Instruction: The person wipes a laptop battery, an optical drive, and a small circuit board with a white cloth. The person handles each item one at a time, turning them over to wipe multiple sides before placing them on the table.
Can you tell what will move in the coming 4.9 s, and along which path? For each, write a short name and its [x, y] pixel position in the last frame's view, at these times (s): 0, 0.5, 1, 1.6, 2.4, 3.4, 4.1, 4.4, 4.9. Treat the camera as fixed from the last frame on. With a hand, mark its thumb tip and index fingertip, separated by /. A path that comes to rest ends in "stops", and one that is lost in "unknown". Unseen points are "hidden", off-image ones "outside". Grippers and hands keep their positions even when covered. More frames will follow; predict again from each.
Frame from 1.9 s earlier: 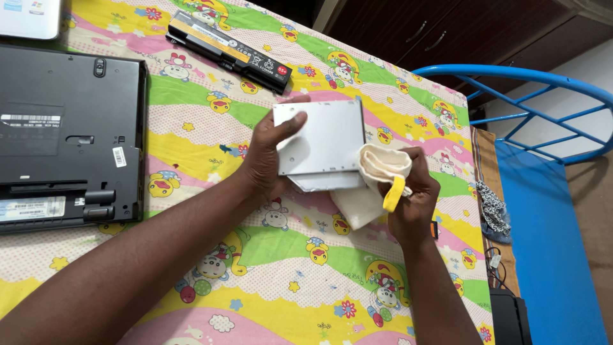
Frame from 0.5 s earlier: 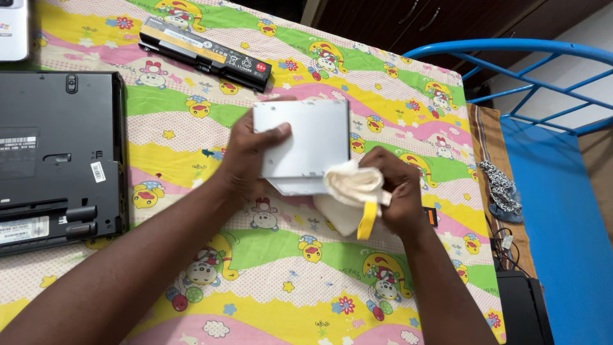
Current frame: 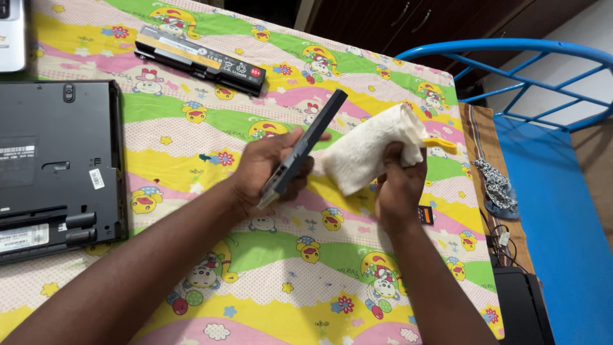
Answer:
silver laptop optical drive: [303, 149] [302, 165] [287, 174] [300, 198] [305, 200] [299, 199] [289, 174] [284, 170] [285, 177]
white cloth with yellow loop: [374, 149] [343, 163] [328, 166] [331, 168] [362, 156] [337, 164] [323, 174] [332, 170] [326, 171]
left hand: [297, 125]/[332, 134] [318, 163]/[344, 169] [274, 125]/[332, 152] [307, 140]/[346, 167] [311, 147]/[350, 176] [306, 144]/[343, 169] [291, 133]/[341, 135] [279, 131]/[333, 122] [292, 148]/[340, 129]
right hand: [394, 146]/[402, 130] [338, 177]/[352, 155] [329, 182]/[337, 158] [330, 178]/[341, 161] [353, 168]/[366, 151] [340, 174]/[345, 151] [326, 184]/[325, 147] [340, 183]/[334, 141] [320, 186]/[329, 151]

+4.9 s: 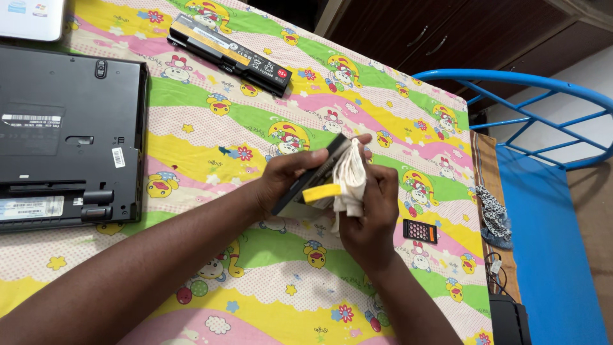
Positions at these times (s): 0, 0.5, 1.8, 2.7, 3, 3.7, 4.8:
silver laptop optical drive: [308, 179] [320, 176] [338, 156] [346, 180] [327, 143] [325, 140] [362, 157]
white cloth with yellow loop: [349, 178] [355, 174] [349, 168] [398, 159] [374, 167] [363, 170] [397, 200]
left hand: [322, 151]/[365, 139] [316, 163]/[357, 132] [311, 132]/[349, 112] [328, 151]/[365, 139] [286, 109]/[328, 96] [279, 105]/[322, 94] [321, 132]/[353, 153]
right hand: [340, 192]/[355, 159] [361, 194]/[366, 147] [347, 186]/[359, 156] [386, 168]/[401, 144] [372, 179]/[379, 162] [358, 183]/[366, 164] [404, 169]/[403, 168]

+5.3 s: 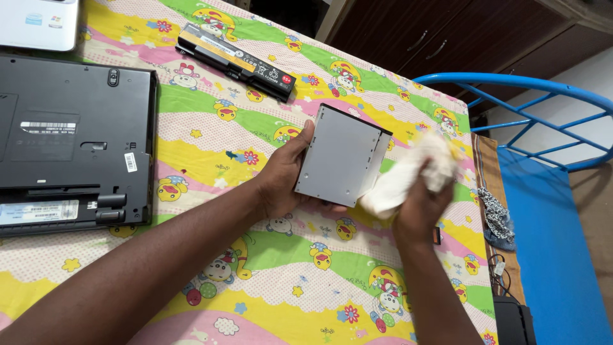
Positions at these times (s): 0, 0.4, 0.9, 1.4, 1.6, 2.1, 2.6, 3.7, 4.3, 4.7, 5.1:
silver laptop optical drive: [342, 156] [346, 180] [350, 201] [357, 193] [371, 179] [362, 175] [340, 158] [334, 170] [345, 166] [349, 172] [336, 147]
white cloth with yellow loop: [410, 175] [359, 178] [384, 166] [392, 163] [354, 183] [361, 175] [345, 210] [358, 165] [375, 179] [382, 179] [376, 187]
left hand: [307, 122]/[351, 148] [332, 152]/[361, 185] [347, 163]/[365, 194] [343, 169]/[362, 177] [350, 184]/[366, 173] [336, 162]/[354, 152] [326, 146]/[327, 139] [325, 142]/[337, 143] [325, 150]/[331, 144] [332, 160]/[333, 148] [305, 128]/[305, 122]
right hand: [427, 159]/[435, 149] [364, 181]/[378, 164] [374, 177]/[392, 156] [384, 176]/[396, 160] [358, 192]/[371, 174] [357, 188]/[368, 170] [353, 219]/[348, 201] [355, 189]/[368, 170] [370, 174]/[386, 171] [383, 172]/[397, 173] [383, 168]/[391, 171]

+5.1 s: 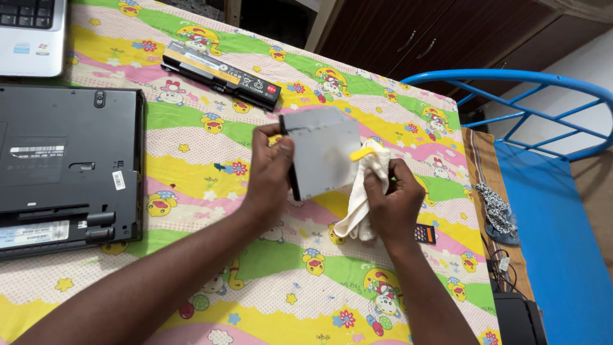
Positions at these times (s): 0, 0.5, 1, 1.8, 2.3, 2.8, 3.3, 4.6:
silver laptop optical drive: [321, 153] [329, 167] [312, 149] [325, 180] [324, 179] [322, 179] [323, 161] [319, 154]
white cloth with yellow loop: [364, 190] [379, 178] [375, 179] [389, 199] [386, 197] [386, 197] [401, 194] [402, 207]
left hand: [288, 137]/[289, 131] [301, 143]/[304, 136] [286, 130]/[303, 139] [319, 146]/[315, 149] [317, 145]/[310, 145] [315, 144]/[311, 147] [302, 131]/[303, 134] [293, 128]/[287, 126]
right hand: [370, 170]/[378, 173] [384, 161]/[383, 162] [387, 174]/[390, 159] [375, 197]/[385, 177] [378, 193]/[391, 168] [378, 189]/[390, 168] [401, 173]/[420, 162] [398, 190]/[403, 174]

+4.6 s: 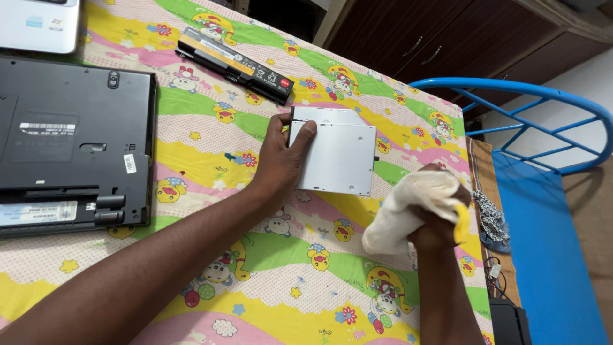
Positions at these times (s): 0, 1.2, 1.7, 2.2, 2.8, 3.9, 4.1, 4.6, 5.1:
silver laptop optical drive: [333, 151] [338, 161] [336, 162] [334, 164] [329, 171] [334, 186] [334, 185] [336, 189] [336, 194]
white cloth with yellow loop: [412, 209] [383, 173] [366, 189] [351, 205] [371, 229] [378, 163] stops
left hand: [311, 123]/[304, 122] [318, 143]/[327, 151] [302, 126]/[319, 140] [300, 126]/[327, 143] [296, 124]/[322, 143] [313, 134]/[332, 158] [313, 135]/[332, 158] [315, 137]/[337, 160] [316, 138]/[336, 161]
right hand: [409, 192]/[415, 177] [370, 180]/[393, 165] [348, 199]/[357, 174] [336, 210]/[336, 186] [357, 232]/[361, 209] [363, 190]/[373, 178] [365, 188]/[371, 177] [367, 187]/[375, 180] [371, 184]/[379, 183]

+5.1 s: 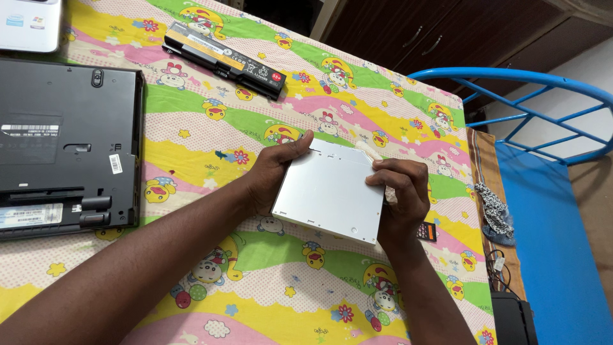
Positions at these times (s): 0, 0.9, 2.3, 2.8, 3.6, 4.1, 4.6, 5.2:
silver laptop optical drive: [330, 190] [328, 193] [325, 199] [326, 199] [341, 190] [345, 162] [337, 156] [341, 155]
left hand: [308, 133]/[331, 156] [307, 132]/[330, 158] [309, 136]/[328, 164] [313, 141]/[331, 163] [307, 129]/[336, 149] [305, 151]/[331, 147] [301, 133]/[301, 163] [307, 140]/[327, 171]
right hand: [366, 179]/[374, 178] [362, 183]/[386, 182] [361, 188]/[374, 191] [363, 190]/[374, 193] [383, 177]/[389, 184] [404, 170]/[429, 152] [381, 177]/[367, 156] [369, 177]/[358, 164]

